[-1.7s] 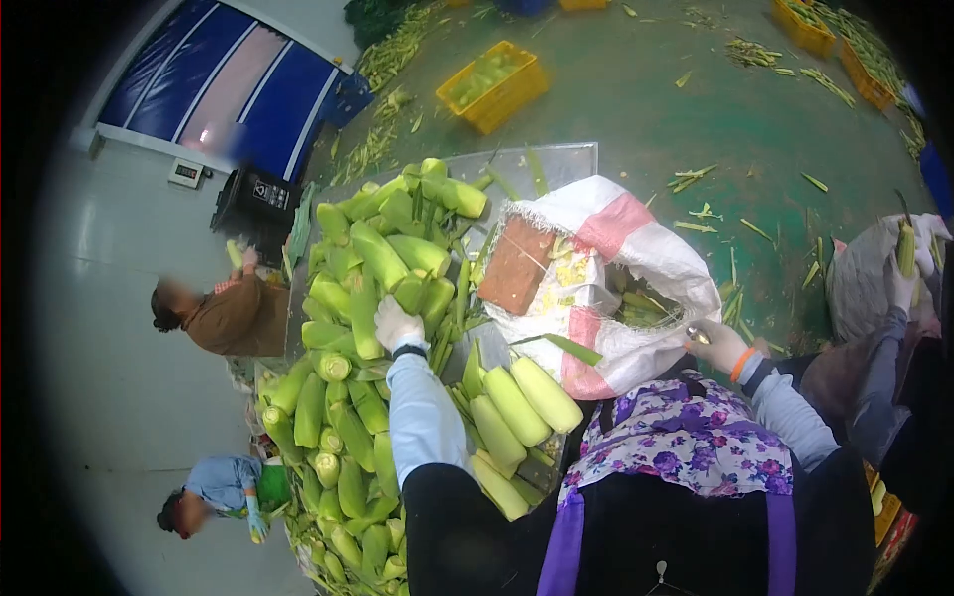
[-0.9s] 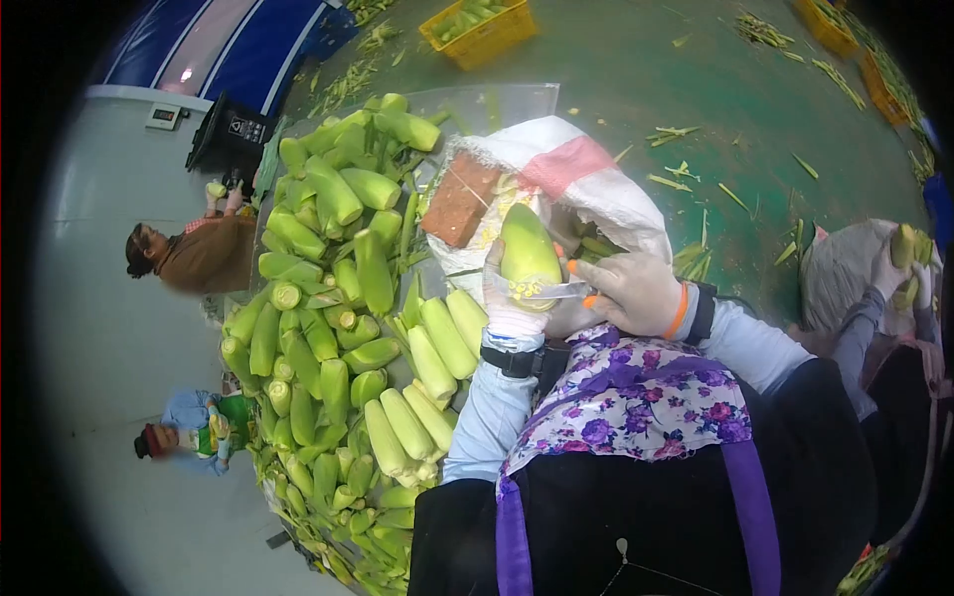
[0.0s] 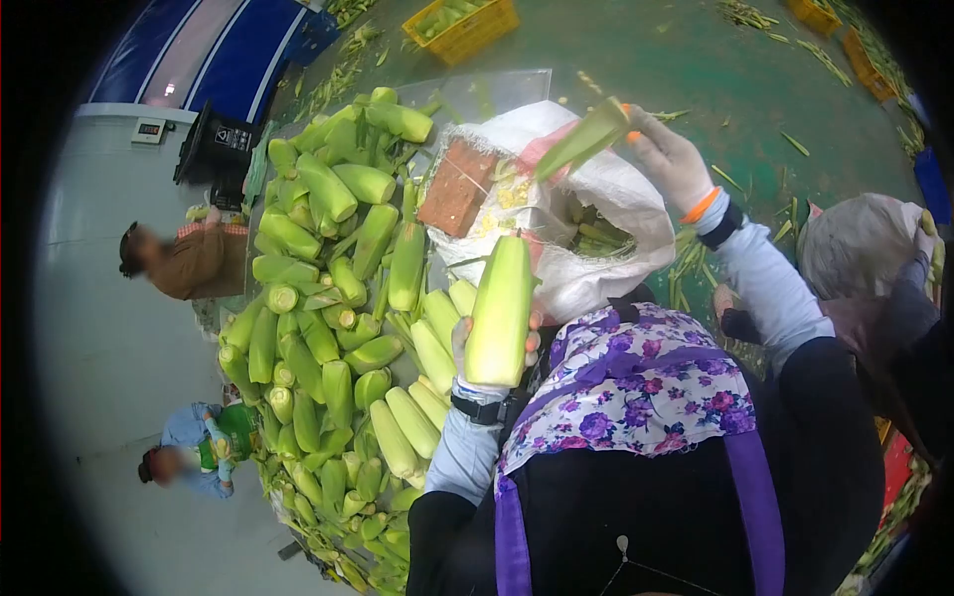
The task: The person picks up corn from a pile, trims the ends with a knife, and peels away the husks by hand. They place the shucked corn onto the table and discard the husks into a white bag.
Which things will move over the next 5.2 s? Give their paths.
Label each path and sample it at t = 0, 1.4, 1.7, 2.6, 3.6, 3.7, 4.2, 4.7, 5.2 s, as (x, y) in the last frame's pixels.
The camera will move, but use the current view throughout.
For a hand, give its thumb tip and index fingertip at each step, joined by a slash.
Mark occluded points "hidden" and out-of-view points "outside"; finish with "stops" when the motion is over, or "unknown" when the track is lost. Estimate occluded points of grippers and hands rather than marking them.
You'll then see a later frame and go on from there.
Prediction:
small knife: hidden hidden hidden (563, 225) (535, 204) (534, 212) (516, 219) (488, 201) (553, 212)
ear of corn: (499, 310) (559, 251) (535, 258) (410, 371) hidden hidden (413, 381) stops
ear of corn: (407, 265) (407, 265) (407, 265) (407, 265) (389, 256) (382, 252) (422, 248) (413, 289) (467, 283)
left hand: (456, 310)/(522, 290) (570, 272)/(548, 231) (543, 266)/(520, 234) (418, 368)/(392, 361) (411, 274)/(388, 262) (408, 267)/(394, 257) (393, 260)/(434, 232) (380, 309)/(413, 272) (434, 286)/(474, 260)
right hand: (631, 144)/(625, 117) (585, 242)/(585, 215) (594, 230)/(590, 203) (609, 255)/(605, 236) (557, 217)/(546, 231) (556, 223)/(549, 237) (530, 262)/(533, 251) (500, 232)/(509, 233) (564, 241)/(567, 228)

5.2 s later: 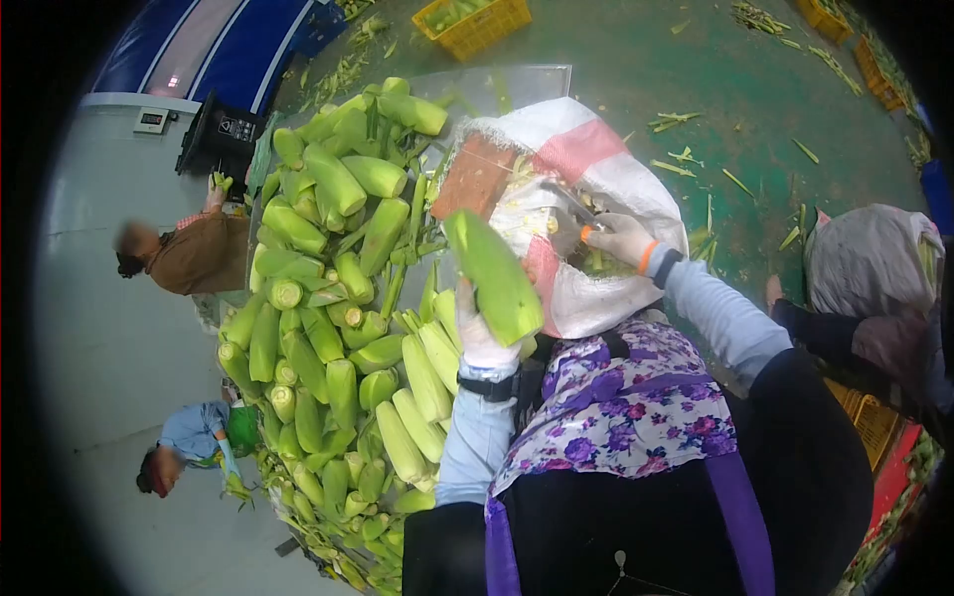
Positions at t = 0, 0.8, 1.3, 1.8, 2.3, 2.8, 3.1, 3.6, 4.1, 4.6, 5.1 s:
small knife: (575, 207) (594, 305) (567, 317) (550, 276) (532, 237) (553, 230) (566, 226) (565, 210) (583, 177) (558, 199) (533, 220)
ear of corn: (495, 277) (582, 274) (570, 302) (507, 371) (536, 283) (572, 274) (555, 264) (561, 266) (570, 276) (494, 265) (542, 269)
left hand: (457, 279)/(499, 254) (549, 248)/(582, 241) (540, 275)/(570, 260) (454, 378)/(523, 352) (557, 299)/(550, 258) (602, 315)/(578, 253) (593, 296)/(570, 247) (603, 296)/(571, 251) (580, 298)/(549, 249) (461, 272)/(463, 261) (544, 269)/(533, 250)
right hand: (587, 237)/(589, 224) (642, 320)/(630, 281) (619, 327)/(597, 294) (638, 164)/(632, 148) (559, 286)/(557, 249) (593, 254)/(590, 230) (598, 276)/(589, 249) (598, 261)/(592, 234) (603, 258)/(590, 239) (660, 195)/(647, 185) (567, 270)/(557, 235)

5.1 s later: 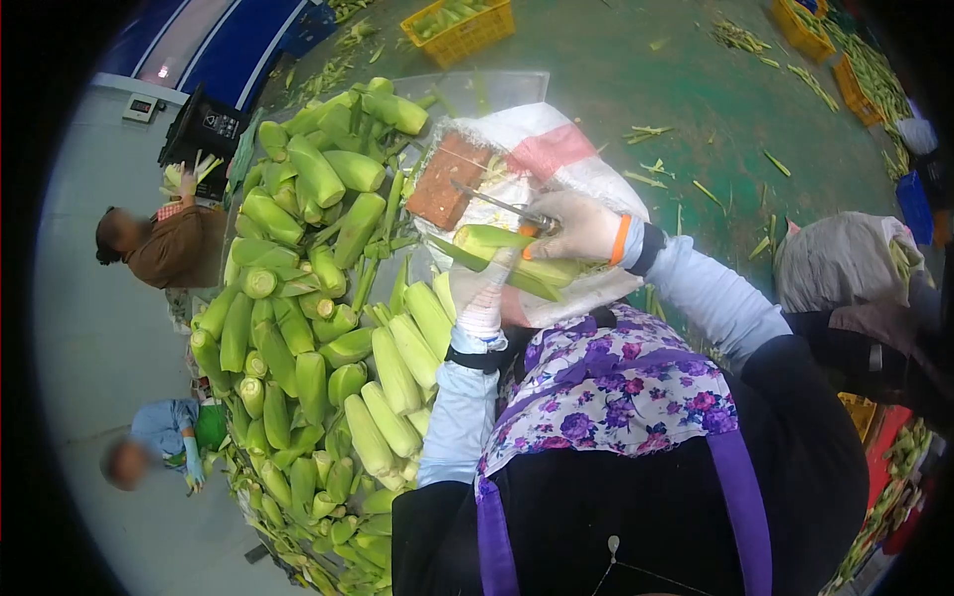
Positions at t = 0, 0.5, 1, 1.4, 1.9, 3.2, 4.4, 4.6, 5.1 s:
small knife: (504, 206) (532, 192) (674, 107) (554, 210) (552, 223) hidden (503, 224) (447, 256) (488, 262)
ear of corn: (511, 253) (544, 246) (444, 276) (385, 385) (416, 291) (362, 306) (399, 356) stops
ear of corn: (315, 170) (315, 170) (315, 170) (315, 170) (315, 170) (315, 170) (348, 190) (395, 208) (475, 245)
left hand: (513, 249)/(503, 233) (560, 266)/(539, 221) (414, 283)/(420, 267) (364, 353)/(359, 342) (369, 285)/(360, 285) (353, 281)/(343, 267) (325, 195)/(350, 180) (360, 211)/(401, 193) (444, 242)/(476, 222)
right hand: (535, 253)/(526, 221) (562, 233)/(554, 204) (657, 131)/(639, 128) (585, 237)/(575, 215) (583, 243)/(579, 222) (563, 261)/(565, 247) (539, 258)/(535, 226) (489, 263)/(470, 222) (531, 270)/(509, 231)

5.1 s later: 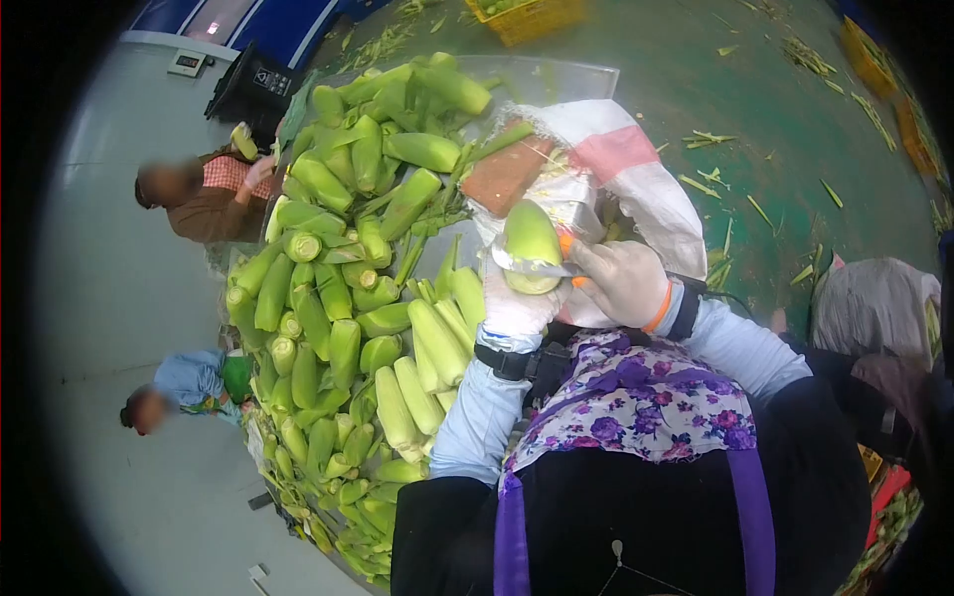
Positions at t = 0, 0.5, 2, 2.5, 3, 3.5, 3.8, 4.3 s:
small knife: (543, 268) (556, 236) (574, 216) (599, 182) (618, 155) (566, 221) (575, 206) (626, 182)
ear of corn: (531, 247) (542, 299) (573, 317) (571, 272) (515, 261) (568, 273) (568, 276) (566, 248)
left hand: (499, 238)/(535, 223) (501, 293)/(551, 282) (584, 357)/(580, 291) (595, 281)/(573, 255) (500, 268)/(478, 233) (574, 292)/(555, 233) (574, 306)/(564, 239) (591, 272)/(564, 236)
right hand: (584, 283)/(568, 241) (601, 257)/(585, 223) (595, 290)/(580, 261) (614, 248)/(606, 235) (631, 209)/(629, 188) (596, 264)/(591, 241) (594, 258)/(585, 232) (606, 230)/(593, 217)

